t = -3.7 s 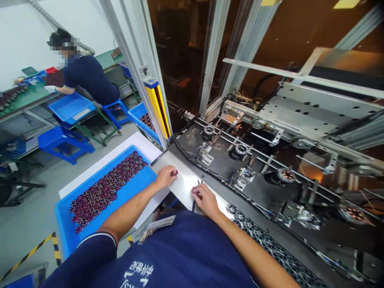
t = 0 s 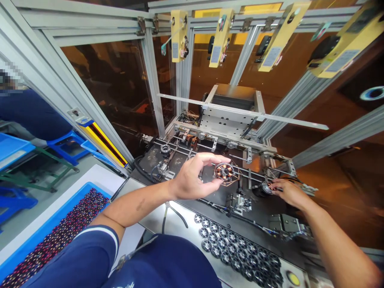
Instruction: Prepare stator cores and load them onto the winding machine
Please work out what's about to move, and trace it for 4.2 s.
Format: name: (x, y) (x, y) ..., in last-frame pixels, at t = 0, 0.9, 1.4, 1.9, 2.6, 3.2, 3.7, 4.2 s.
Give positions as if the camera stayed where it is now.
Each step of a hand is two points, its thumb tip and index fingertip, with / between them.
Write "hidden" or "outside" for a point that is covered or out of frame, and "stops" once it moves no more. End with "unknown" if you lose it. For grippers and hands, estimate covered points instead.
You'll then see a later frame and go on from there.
copper-wound stator: (224, 172) (210, 179) (196, 195) (136, 208) stops
copper-wound stator: (268, 187) (247, 204) (233, 212) (170, 224) (146, 209) stops
bare black stator core: hidden hidden hidden hidden hidden (204, 247) (186, 244) (157, 229)
left hand: (221, 181)/(221, 164) (210, 189)/(203, 169) (204, 210)/(188, 182) (143, 208)/(135, 200) (136, 220)/(131, 212) (148, 217)/(138, 202) (159, 230)/(157, 216) (150, 231)/(161, 215)
right hand: (281, 168)/(276, 169) (240, 208)/(246, 207) (227, 218)/(242, 216) (166, 226)/(168, 224) (187, 237)/(187, 232) (205, 254)/(203, 249) (182, 248)/(185, 244) (156, 241)/(155, 227)

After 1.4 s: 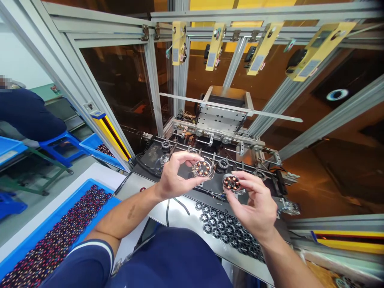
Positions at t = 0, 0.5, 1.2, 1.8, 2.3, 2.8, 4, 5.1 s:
copper-wound stator: (202, 169) (142, 197) stops
copper-wound stator: (232, 183) (175, 209) (150, 200) stops
bare black stator core: hidden hidden hidden (206, 230) (190, 227) (167, 207) (166, 207) (166, 146)
left hand: (208, 182)/(196, 157) (149, 197)/(141, 190) (141, 210)/(136, 203) (153, 207)/(143, 193) (165, 214)/(163, 203) (161, 207)/(169, 198) (163, 214)/(172, 199) (142, 191)/(135, 184)
right hand: (227, 191)/(239, 183) (172, 211)/(173, 209) (190, 221)/(190, 217) (206, 236)/(205, 232) (186, 231)/(188, 227) (166, 217)/(166, 204) (171, 211)/(168, 221) (165, 148)/(165, 146)

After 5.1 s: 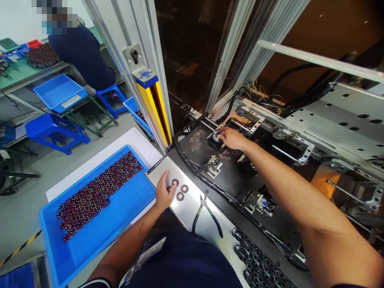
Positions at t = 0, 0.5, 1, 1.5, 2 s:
left hand: (174, 184)/(168, 172) (174, 183)/(168, 172) (175, 183)/(169, 172) (177, 193)/(170, 177) (215, 239)/(215, 233)
right hand: (214, 138)/(214, 134) (215, 139)/(216, 134) (227, 150)/(215, 138) (268, 234)/(274, 223) (236, 263)/(233, 257)

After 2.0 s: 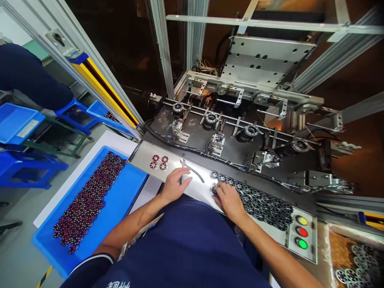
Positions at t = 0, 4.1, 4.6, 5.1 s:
bare black stator core: (215, 190) hidden hidden (155, 198)

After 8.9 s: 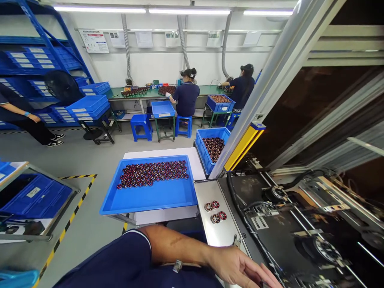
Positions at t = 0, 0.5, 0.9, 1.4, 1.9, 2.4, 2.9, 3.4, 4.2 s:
left hand: outside outside (221, 200)/(219, 201) (217, 196)/(213, 193) (217, 197)/(214, 193) (218, 195)/(214, 193) outside outside outside

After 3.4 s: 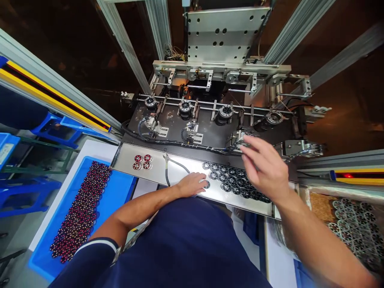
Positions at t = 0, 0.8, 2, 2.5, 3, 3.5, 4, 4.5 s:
bare black stator core: (206, 184) (201, 188) (273, 118) (271, 119) (272, 118) hidden hidden hidden
left hand: (204, 190)/(205, 188) (201, 194)/(202, 181) (129, 154)/(125, 152) (129, 155)/(126, 153) stops
right hand: (242, 160)/(235, 147) (211, 193)/(200, 188) (276, 116)/(276, 113) (271, 115)/(271, 110) (286, 131)/(273, 119) (268, 119)/(251, 110) (247, 120)/(227, 114) (212, 112)/(198, 107)

